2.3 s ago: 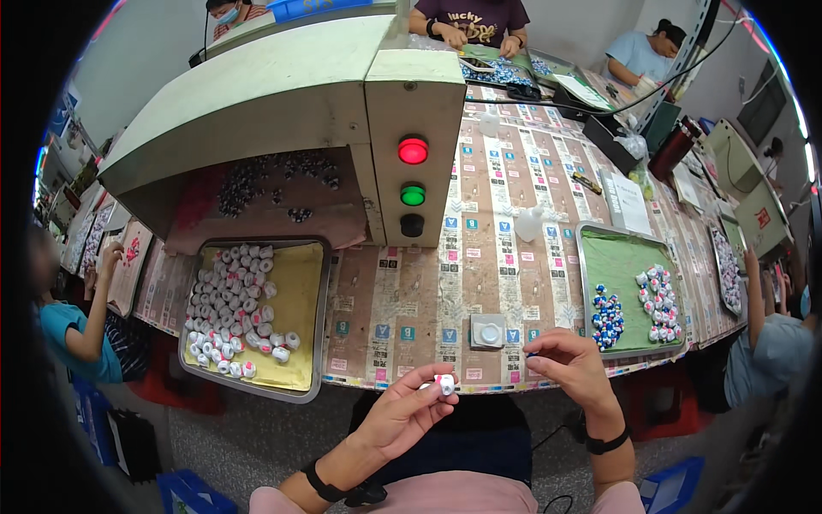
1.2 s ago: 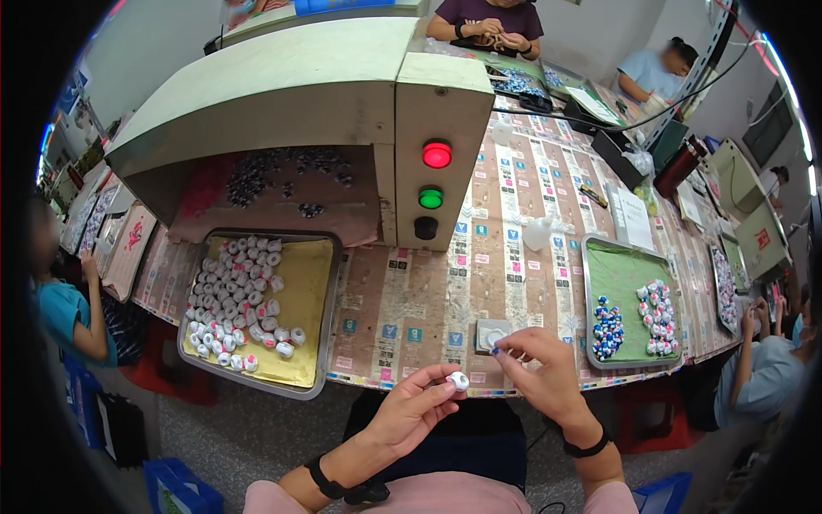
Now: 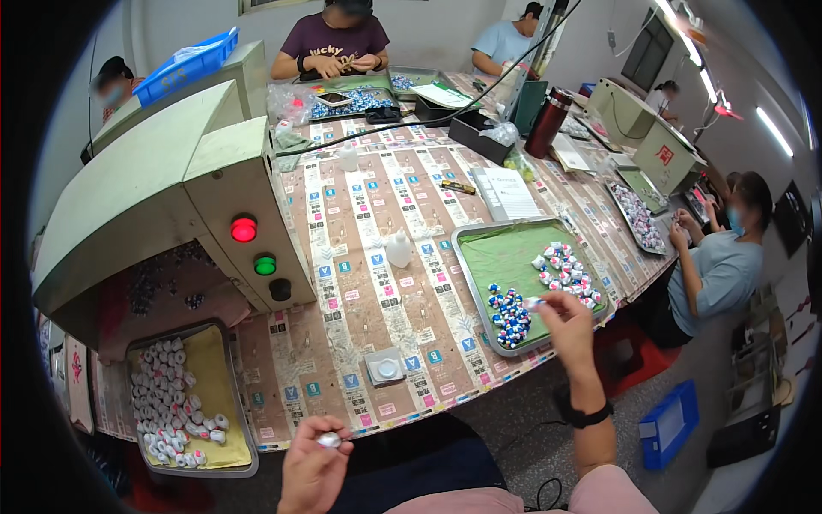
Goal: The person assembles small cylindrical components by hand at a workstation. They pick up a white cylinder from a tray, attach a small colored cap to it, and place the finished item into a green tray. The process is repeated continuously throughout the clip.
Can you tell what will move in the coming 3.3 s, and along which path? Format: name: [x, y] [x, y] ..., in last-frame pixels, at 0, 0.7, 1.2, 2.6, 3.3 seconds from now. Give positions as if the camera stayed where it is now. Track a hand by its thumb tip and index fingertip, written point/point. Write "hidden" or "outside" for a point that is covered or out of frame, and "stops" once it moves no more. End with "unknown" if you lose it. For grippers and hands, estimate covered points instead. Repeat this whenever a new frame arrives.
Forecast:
white cylinder with pink marks: [329, 439] [306, 431] [323, 431] [361, 426] [379, 425]
small blue cap: hidden hidden [492, 297] [391, 368] [384, 427]
left hand: [328, 439]/[327, 418] [304, 435]/[303, 414] [319, 432]/[322, 413] [353, 433]/[363, 410] [373, 432]/[380, 412]
right hand: [538, 308]/[541, 301] [503, 293]/[501, 284] [493, 303]/[488, 298] [399, 367]/[393, 361] [396, 430]/[386, 418]

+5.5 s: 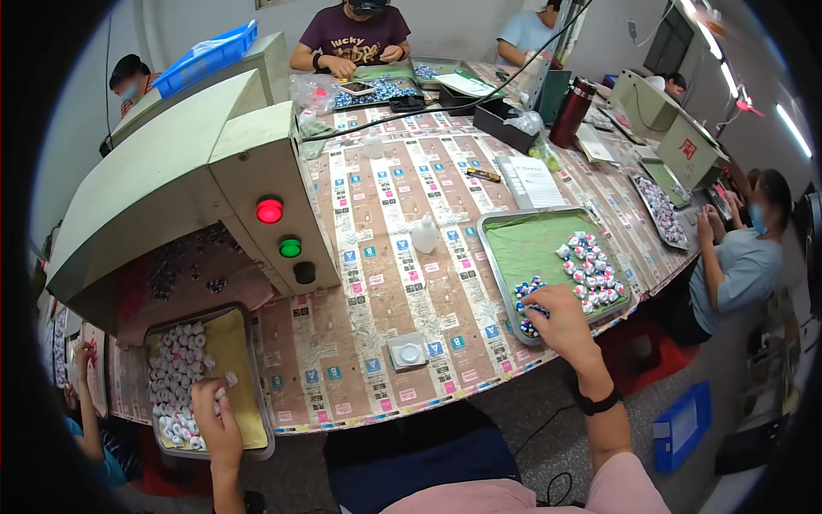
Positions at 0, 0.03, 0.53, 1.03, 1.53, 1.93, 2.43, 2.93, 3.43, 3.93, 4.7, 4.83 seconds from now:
white cylinder with pink marks: [220, 393] [218, 393] [324, 407] [388, 404] [389, 405] [387, 407] [397, 401] [402, 408] [438, 369] [562, 278] hidden hidden
small blue cap: hidden hidden [523, 303] [466, 350] [430, 348] [416, 353] [409, 391] [409, 404] [449, 368] hidden hidden hidden
white cylinder with pink marks: hidden hidden [323, 429] [386, 423] [387, 426] [386, 427] [393, 425] [400, 428] [395, 419] [378, 419] [371, 421] [371, 425]
white cylinder with pink marks: hidden hidden [316, 441] [371, 435] [372, 441] [375, 442] [374, 420] [380, 423] [377, 416] [363, 445] [357, 450] [357, 452]
left hand: [223, 400]/[222, 385] [221, 399]/[220, 385] [312, 412]/[323, 390] [373, 402]/[388, 388] [378, 411]/[390, 392] [376, 410]/[391, 393] [387, 408]/[399, 389] [396, 414]/[407, 395] [394, 412]/[395, 391] [361, 410]/[377, 407] [355, 417]/[372, 408] [354, 420]/[372, 412]
right hand: [533, 313]/[531, 303] [527, 314]/[525, 304] [530, 303]/[519, 298] [467, 357]/[458, 344] [437, 350]/[433, 342] [425, 351]/[420, 344] [418, 395]/[413, 386] [416, 407]/[413, 398] [457, 375]/[454, 364] [567, 276]/[569, 272] [536, 302]/[537, 293] [534, 298]/[534, 289]

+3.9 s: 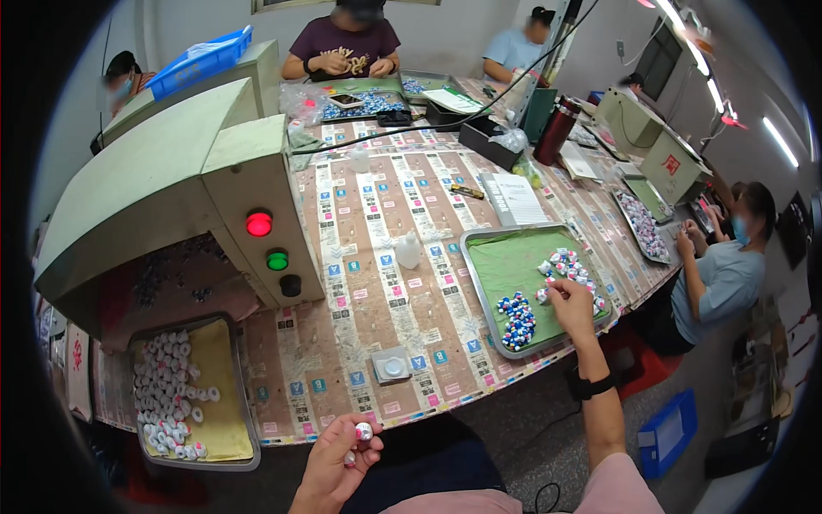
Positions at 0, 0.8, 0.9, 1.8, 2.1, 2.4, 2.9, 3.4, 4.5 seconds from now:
white cylinder with pink marks: [363, 432] [356, 434] [356, 437] [371, 423] [368, 423] [375, 418] [386, 420] [401, 413] hidden
small blue cap: hidden hidden [513, 307] [408, 363] [401, 369] [394, 383] [390, 419] [411, 413] hidden
white cylinder with pink marks: [349, 457] [343, 462] [343, 465] [354, 436] [349, 436] [354, 433] [363, 432] [372, 430] [343, 438]
left hand: [347, 423]/[362, 420] [340, 430]/[357, 421] [339, 432]/[357, 424] [362, 426]/[376, 410] [358, 428]/[371, 409] [367, 423]/[377, 404] [380, 426]/[385, 408] [389, 426]/[391, 400] [337, 439]/[346, 421]
right hand: [548, 293]/[551, 288] [518, 318]/[519, 309] [516, 314]/[516, 305] [415, 367]/[410, 356] [408, 369]/[404, 361] [405, 389]/[400, 379] [404, 423]/[394, 412] [428, 410]/[420, 401] [524, 319]/[526, 308]

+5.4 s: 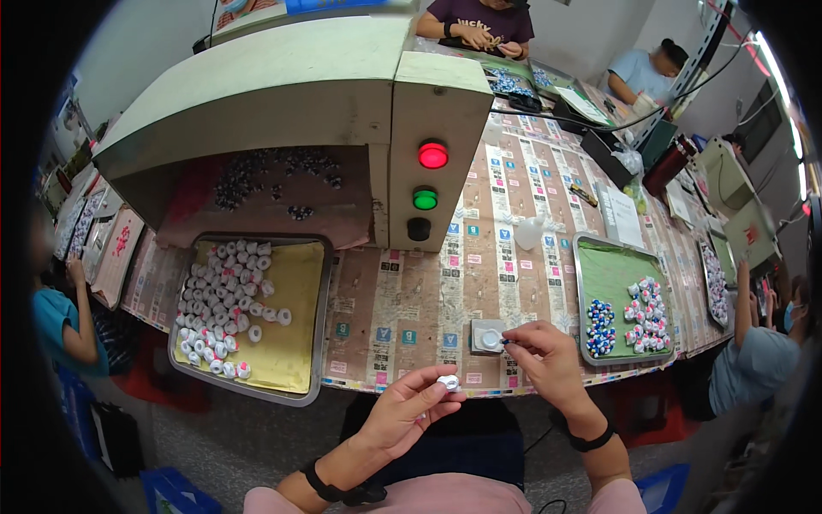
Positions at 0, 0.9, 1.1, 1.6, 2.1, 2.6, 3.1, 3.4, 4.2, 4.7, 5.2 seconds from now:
white cylinder with pink marks: [448, 383] [455, 386] [463, 389] [469, 396] [623, 302] hidden hidden hidden hidden hidden hidden
small blue cap: [503, 341] [482, 376] [476, 387] [479, 399] hidden hidden hidden hidden hidden hidden hidden
white cylinder with pink marks: hidden hidden hidden hidden [412, 410] [426, 398] [423, 400] [426, 402] [451, 383] stops
small blue cap: hidden hidden hidden hidden hidden hidden hidden [607, 314] [541, 349] [501, 339] [493, 344]
left hand: [439, 385]/[453, 369] [449, 390]/[456, 373] [459, 395]/[464, 376] [466, 401]/[469, 381] [417, 378]/[430, 380] [427, 400]/[431, 382] [422, 395]/[426, 387] [424, 396]/[430, 390] [446, 389]/[457, 368] stops
right hand: [511, 349]/[509, 337] [495, 375]/[493, 365] [486, 392]/[484, 380] [488, 402]/[485, 391] [626, 305]/[628, 302] [604, 325]/[604, 317] [614, 319]/[614, 311] [608, 320]/[609, 315] [545, 356]/[543, 343] [508, 345]/[505, 334] [501, 347]/[498, 341]

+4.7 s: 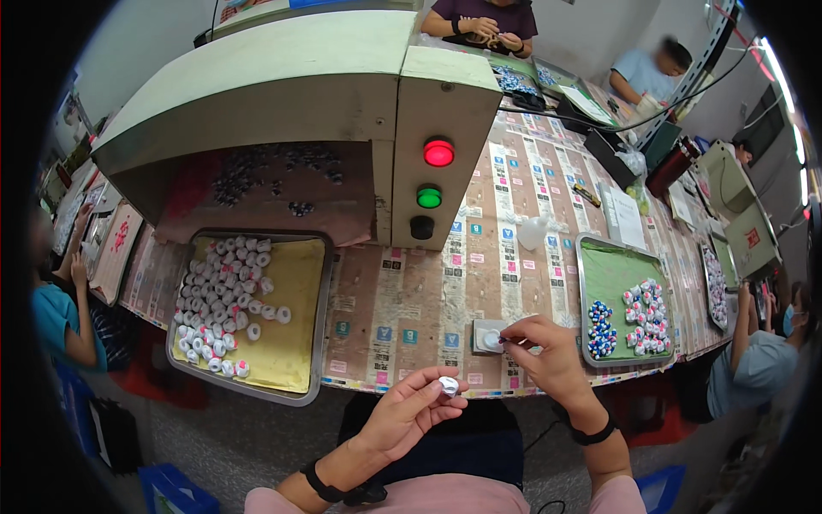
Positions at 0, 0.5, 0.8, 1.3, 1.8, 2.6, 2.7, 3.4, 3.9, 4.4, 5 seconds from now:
white cylinder with pink marks: [447, 385] [453, 386] [459, 385] [466, 396] [611, 313] hidden hidden hidden hidden hidden hidden
small blue cap: [502, 339] [493, 344] [482, 381] [477, 401] [617, 319] hidden hidden hidden hidden hidden hidden
white cylinder with pink marks: hidden hidden hidden hidden hidden hidden hidden hidden [234, 312] [453, 376] [452, 385]
small blue cap: hidden hidden hidden hidden hidden hidden hidden hidden [598, 334] [542, 364] [513, 343]
white cylinder with pink marks: hidden hidden hidden hidden hidden hidden hidden hidden [240, 335] [446, 397] [438, 400]
left hand: [438, 385]/[456, 370] [444, 387]/[456, 372] [451, 386]/[462, 372] [462, 399]/[469, 383] [409, 395]/[408, 364] [257, 368]/[231, 331] [259, 357]/[234, 320] [260, 324]/[256, 301] [231, 311]/[240, 302] [441, 375]/[458, 357] [439, 384]/[453, 369]
right hand: [509, 345]/[506, 334] [502, 347]/[499, 341] [495, 387]/[493, 374] [487, 406]/[484, 394] [613, 327]/[615, 320] [642, 325]/[642, 316] [635, 331]/[634, 323] [614, 344]/[616, 334] [595, 341]/[595, 328] [550, 366]/[544, 353] [525, 354]/[520, 340]

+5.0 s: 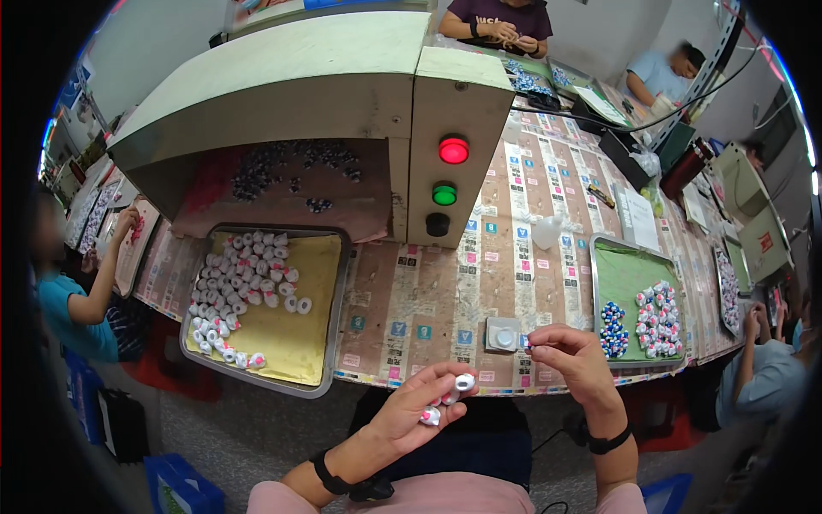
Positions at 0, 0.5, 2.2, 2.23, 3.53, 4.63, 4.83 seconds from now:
white cylinder with pink marks: [464, 382] [455, 380] [515, 366] [537, 352] hidden hidden hidden
small blue cap: [525, 342] [511, 335] [525, 368] [545, 355] hidden hidden hidden
white cylinder with pink marks: [450, 396] [439, 397] [447, 385] [442, 382] [436, 386] [457, 379] [461, 383]
white cylinder with pink marks: [430, 416] [422, 421] [436, 420] [431, 419] [408, 420] [427, 418] [426, 419]
small blue cap: hidden hidden hidden hidden [604, 314] [526, 342] [515, 338]
left hand: [451, 380]/[465, 366] [446, 385]/[459, 367] [459, 387]/[466, 367] [454, 384]/[461, 364] [429, 381]/[439, 370] [448, 382]/[462, 367] [447, 385]/[461, 371]
right hand: [537, 352]/[532, 339] [517, 342]/[515, 332] [542, 375]/[539, 363] [555, 365]/[553, 354] [605, 322]/[608, 315] [531, 351]/[529, 337] [522, 343]/[520, 332]

